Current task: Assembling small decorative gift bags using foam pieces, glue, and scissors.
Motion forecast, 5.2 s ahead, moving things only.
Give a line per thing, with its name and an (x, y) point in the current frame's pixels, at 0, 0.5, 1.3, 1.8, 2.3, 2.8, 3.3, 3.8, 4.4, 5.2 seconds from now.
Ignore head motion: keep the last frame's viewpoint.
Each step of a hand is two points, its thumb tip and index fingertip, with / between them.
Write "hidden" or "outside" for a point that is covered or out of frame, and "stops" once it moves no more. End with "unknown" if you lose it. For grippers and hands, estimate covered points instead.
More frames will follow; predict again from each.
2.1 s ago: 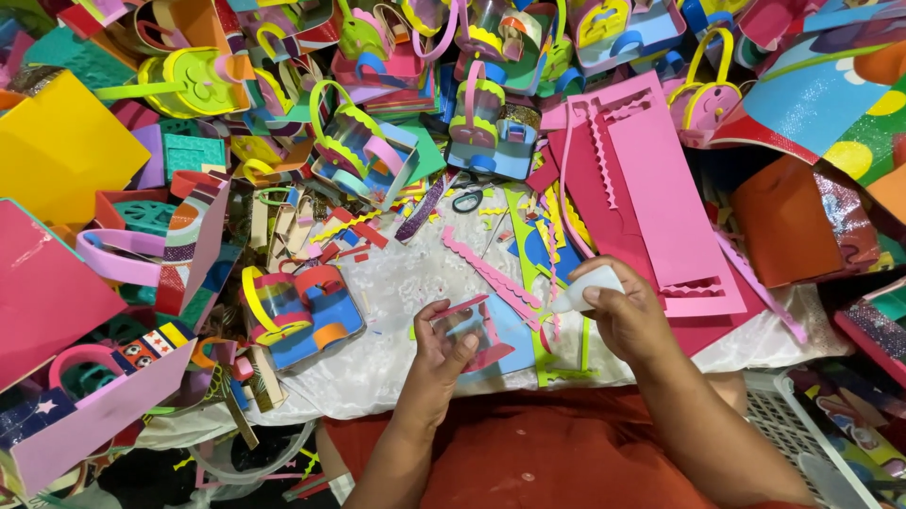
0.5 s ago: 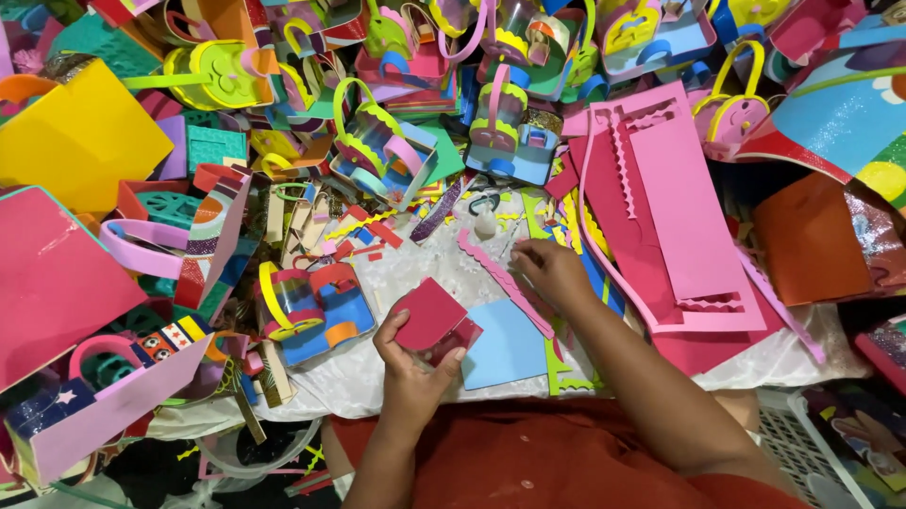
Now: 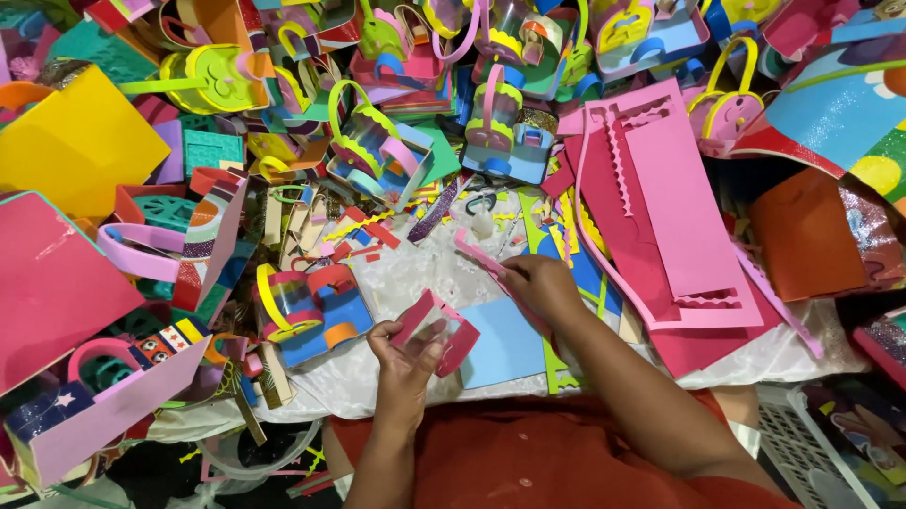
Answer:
red foam and clear plastic gift bag: (435, 334) (469, 348) (478, 344) (482, 344) (496, 347) (504, 351) (505, 354) (505, 355) (504, 357) (511, 350)
short pink scalloped foam strip: hidden hidden (550, 323) (567, 330) (596, 333) (561, 357) (540, 356) (513, 359) stops
long pink scalloped foam strip: (494, 264) (519, 267) (529, 279) stops
left hand: (437, 347)/(405, 333) (457, 347)/(435, 340) (462, 343)/(447, 301) (468, 347)/(452, 301) (481, 358)/(476, 316) (501, 369)/(485, 321) (502, 370)/(494, 334) (506, 373)/(506, 341) (504, 369)/(508, 347) (504, 371)/(507, 352)
right hand: (501, 272)/(500, 266) (526, 275)/(524, 270) (543, 311)/(544, 309) (571, 305)/(576, 313) (577, 346)/(589, 332) (551, 373)/(558, 345) (536, 372)/(541, 339) (515, 370)/(518, 348) (514, 373)/(518, 350) (528, 392)/(534, 346)

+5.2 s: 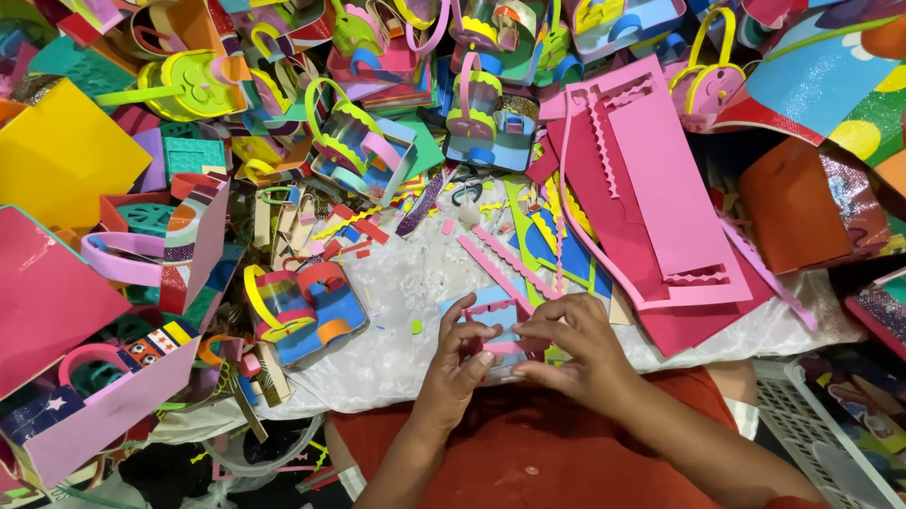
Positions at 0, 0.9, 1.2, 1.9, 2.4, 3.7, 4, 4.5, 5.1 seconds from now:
red foam and clear plastic gift bag: (495, 335) (502, 338) (504, 340) (503, 341) (505, 339) (504, 320) (510, 319) (509, 317) (517, 355)
short pink scalloped foam strip: (500, 346) (511, 346) (511, 348) (509, 347) (515, 358) (511, 354) (515, 352) (517, 341) (511, 341)
left hand: (489, 355)/(492, 337) (485, 355)/(491, 335) (485, 358)/(493, 338) (487, 356)/(495, 339) (498, 373)/(486, 366) (501, 351)/(497, 356) (507, 353)/(498, 355) (506, 351)/(492, 353) (503, 347)/(491, 349)
right hand: (515, 375)/(518, 329) (540, 356)/(525, 326) (540, 354)/(529, 328) (537, 348)/(525, 332) (544, 358)/(533, 354) (525, 354)/(528, 340) (532, 350)/(535, 343) (526, 348)/(528, 338) (517, 337)/(521, 334)

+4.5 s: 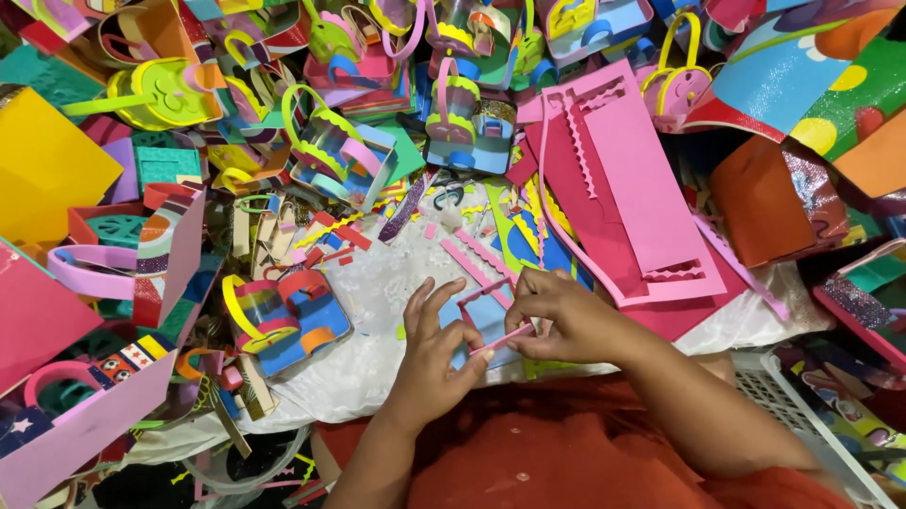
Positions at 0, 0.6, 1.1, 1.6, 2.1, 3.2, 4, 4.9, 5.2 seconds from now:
red foam and clear plastic gift bag: (491, 317) (501, 355) (500, 351) (490, 350) (492, 349) (514, 345) (506, 310) (512, 303) (514, 308)
short pink scalloped foam strip: (500, 341) (494, 341) (494, 340) (485, 330) (485, 325) (494, 328) (485, 300) hidden hidden
left hand: (489, 351)/(476, 354) (486, 347)/(474, 350) (484, 347)/(476, 345) (472, 336)/(466, 336) (470, 327)/(464, 331) (467, 327)/(484, 342) (485, 322)/(481, 328) stops
right hand: (509, 348)/(511, 337) (500, 337)/(504, 334) (494, 342)/(494, 339) (501, 331)/(501, 331) (505, 320)/(502, 320) (524, 301)/(521, 310) (523, 311)/(511, 275) (514, 343)/(525, 281) (512, 343)/(531, 277)

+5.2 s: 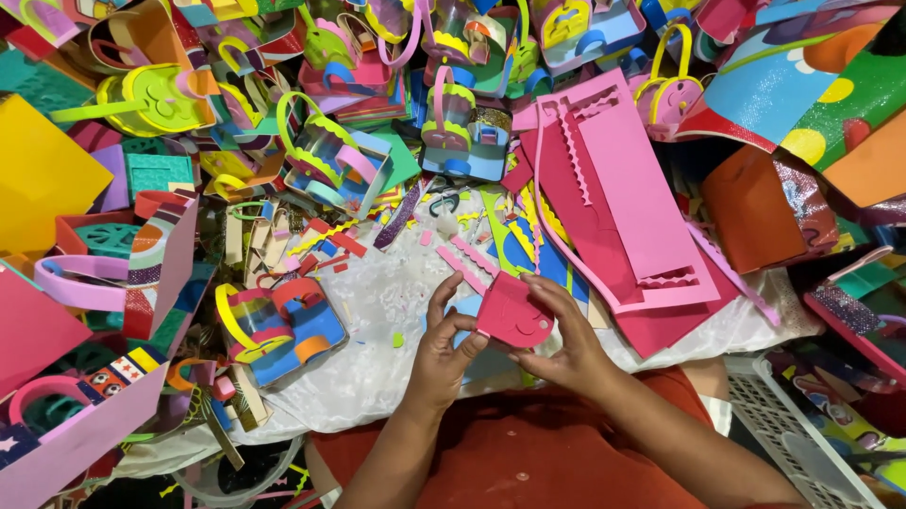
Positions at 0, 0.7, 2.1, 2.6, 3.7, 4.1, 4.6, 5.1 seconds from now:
red foam and clear plastic gift bag: (512, 315) (514, 323) (480, 324) (481, 325) (501, 347) (500, 346) (508, 328) (507, 336)
short pink scalloped foam strip: hidden hidden (502, 358) (505, 359) hidden hidden (502, 307) (493, 319)
left hand: (488, 334)/(484, 335) (488, 346)/(483, 338) (507, 353)/(498, 361) (509, 357)/(503, 359) (491, 346)/(487, 353) (481, 334)/(483, 341) (479, 343)/(484, 316) (481, 348)/(487, 340)
right hand: (510, 350)/(529, 284) (515, 349)/(538, 305) (517, 351)/(521, 345) (518, 354)/(521, 346) (503, 365)/(505, 293) (503, 364)/(512, 283) (535, 317)/(529, 273) (530, 316)/(522, 280)

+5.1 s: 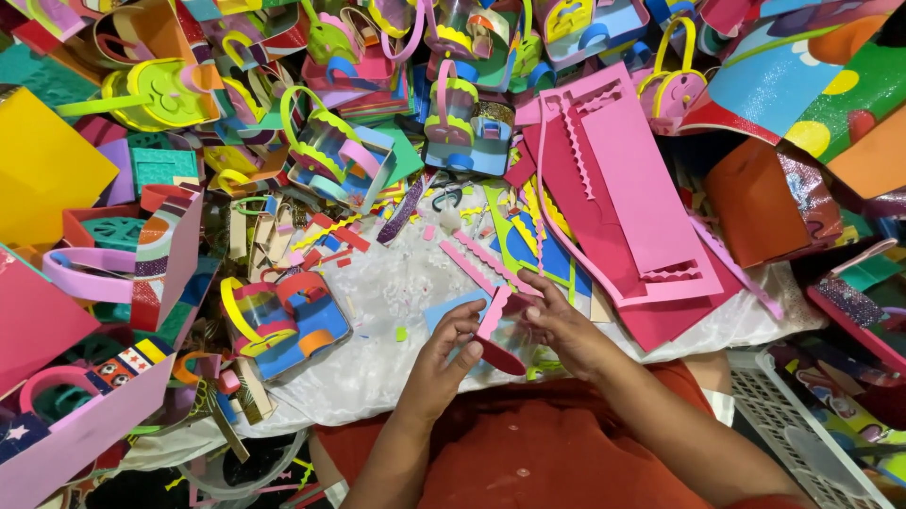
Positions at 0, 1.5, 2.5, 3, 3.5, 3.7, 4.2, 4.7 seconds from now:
red foam and clear plastic gift bag: (508, 329) (466, 306) (459, 308) stops
short pink scalloped foam strip: (494, 312) (438, 307) (436, 307) (435, 307) (435, 306) (434, 307) (431, 309) (427, 303)
long pink scalloped foam strip: (495, 264) (477, 322) (464, 327) (462, 328) (457, 331) (456, 331) (454, 330) (460, 320)
left hand: (483, 341)/(488, 333) (440, 326)/(442, 336) (442, 325)/(444, 336) (445, 325)/(445, 336) (442, 325)/(445, 338) (438, 323)/(444, 340) (449, 327)/(450, 330) (441, 322)/(448, 309)
right hand: (532, 309)/(523, 274) (504, 317)/(495, 305) (491, 319)/(484, 313) (487, 321)/(479, 315) (470, 334)/(465, 321) (470, 334)/(464, 321) (472, 332)/(463, 320) (491, 327)/(482, 320)

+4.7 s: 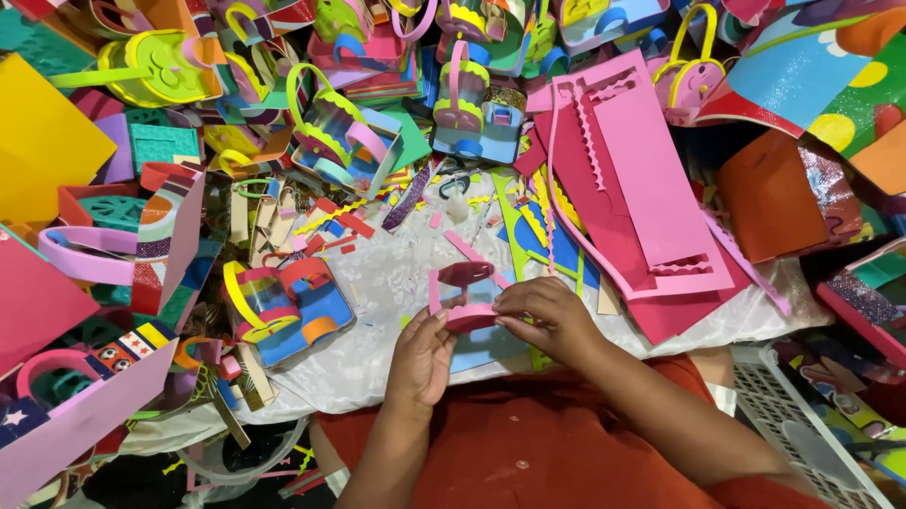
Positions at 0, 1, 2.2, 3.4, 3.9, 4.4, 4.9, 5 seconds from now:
red foam and clear plastic gift bag: (464, 297) (475, 297) (464, 293) (415, 274) (416, 267) stops
short pink scalloped foam strip: (435, 293) hidden hidden (425, 273) (426, 262) stops
long pink scalloped foam strip: (471, 311) (479, 288) (470, 282) (475, 358) (501, 340) (488, 342) (464, 368) (463, 363)
left hand: (448, 313)/(455, 299) (440, 309)/(464, 300) (433, 320)/(455, 300) (449, 303)/(414, 297) (510, 347)/(502, 331) (494, 342)/(490, 337) (488, 348)/(481, 347) (489, 344)/(480, 343)
right hand: (499, 319)/(491, 311) (517, 312)/(510, 296) (503, 315)/(505, 300) (532, 305)/(529, 301) (515, 327)/(512, 325) (502, 315)/(498, 304) (499, 198)/(473, 164) (490, 187)/(474, 171)

